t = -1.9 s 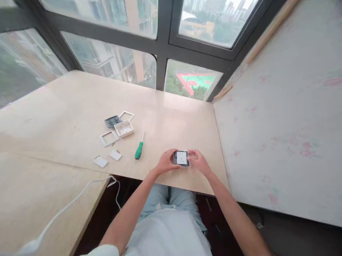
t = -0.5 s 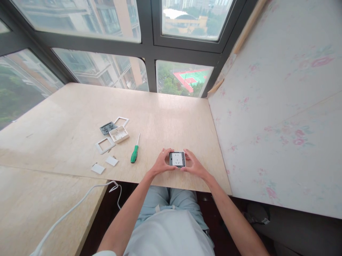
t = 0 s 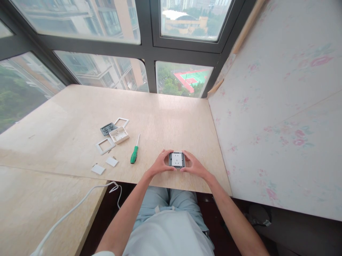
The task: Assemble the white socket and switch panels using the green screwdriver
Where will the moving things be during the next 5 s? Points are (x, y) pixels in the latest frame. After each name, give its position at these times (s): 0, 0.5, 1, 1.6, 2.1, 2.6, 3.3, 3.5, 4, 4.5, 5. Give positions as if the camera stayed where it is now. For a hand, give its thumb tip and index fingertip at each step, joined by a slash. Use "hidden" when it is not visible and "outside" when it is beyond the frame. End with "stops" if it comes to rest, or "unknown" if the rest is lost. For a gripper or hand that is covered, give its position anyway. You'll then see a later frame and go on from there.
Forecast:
small metal screw: (109, 151) (109, 151) (109, 151) (108, 154) (123, 153) (146, 149) (169, 155) (170, 156) (171, 158) stops
left hand: (177, 171)/(175, 151) (176, 172)/(174, 150) (153, 160)/(149, 151) (113, 160)/(116, 159) (122, 153)/(123, 152) (145, 152)/(146, 149) (169, 156)/(171, 154) (170, 157)/(173, 156) (170, 159)/(174, 158) stops

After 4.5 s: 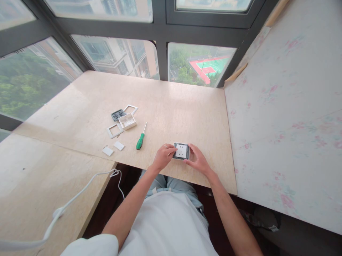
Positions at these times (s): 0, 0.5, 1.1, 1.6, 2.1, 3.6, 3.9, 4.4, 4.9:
left hand: (174, 150)/(179, 150) (175, 151)/(178, 150) (175, 149)/(176, 148) (175, 148)/(175, 146) (180, 155)/(174, 139) (183, 160)/(180, 143) stops
right hand: (184, 161)/(188, 144) (184, 161)/(188, 144) (184, 161)/(188, 144) (184, 161)/(188, 144) (185, 161)/(188, 144) (190, 151)/(188, 153) stops

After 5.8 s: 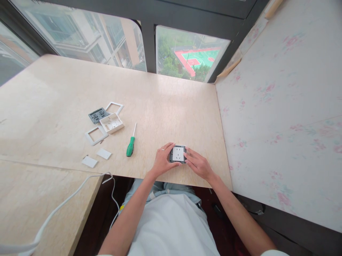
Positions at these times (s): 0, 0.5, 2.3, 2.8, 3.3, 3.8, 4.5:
white socket panel with grey frame: (178, 154) (178, 154) (177, 153) (172, 161) (178, 155) (178, 154) hidden
green screwdriver: (131, 142) (131, 142) (131, 142) (133, 144) (169, 125) (205, 143) (204, 147)
right hand: (188, 161)/(183, 153) (188, 162)/(184, 154) (141, 147)/(131, 144) (130, 150)/(132, 152) (168, 129)/(172, 123) (205, 148)/(208, 137) (205, 153)/(208, 144)

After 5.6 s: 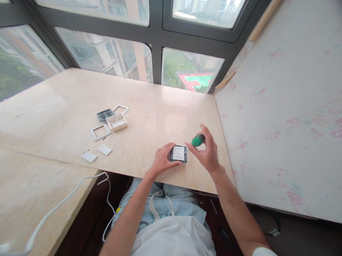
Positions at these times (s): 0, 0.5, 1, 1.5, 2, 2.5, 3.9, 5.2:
right hand: (187, 145)/(198, 128) (199, 141)/(197, 131) (198, 143)/(190, 129) (195, 142)/(194, 136) (190, 147)/(193, 143) (191, 146)/(193, 140) (194, 138)/(195, 131) (196, 145)/(190, 136)

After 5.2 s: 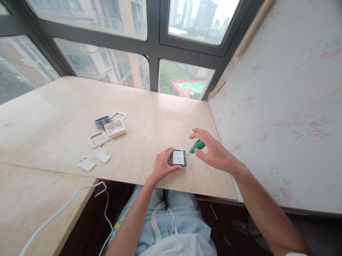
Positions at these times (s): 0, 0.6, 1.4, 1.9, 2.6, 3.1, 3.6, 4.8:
green screwdriver: (196, 147) (196, 147) (196, 146) (194, 150) (198, 147) (197, 147) (196, 147) (186, 147)
right hand: (197, 149)/(190, 140) (195, 148)/(189, 137) (190, 143)/(201, 145) (190, 155)/(191, 150) (195, 147)/(198, 143) (194, 148)/(198, 146) (195, 145)/(192, 136) (188, 145)/(186, 142)

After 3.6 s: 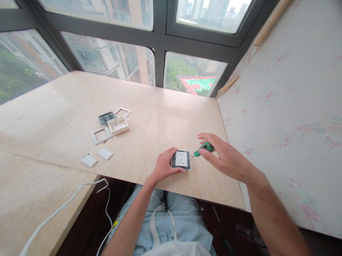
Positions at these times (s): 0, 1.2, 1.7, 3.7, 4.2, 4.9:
green screwdriver: (201, 150) (190, 150) (190, 148) (183, 148) (183, 147) (180, 151)
right hand: (200, 149)/(197, 138) (192, 147)/(190, 145) (192, 143)/(192, 142) (177, 149)/(176, 140) (178, 147)/(178, 137) (184, 152)/(172, 141)

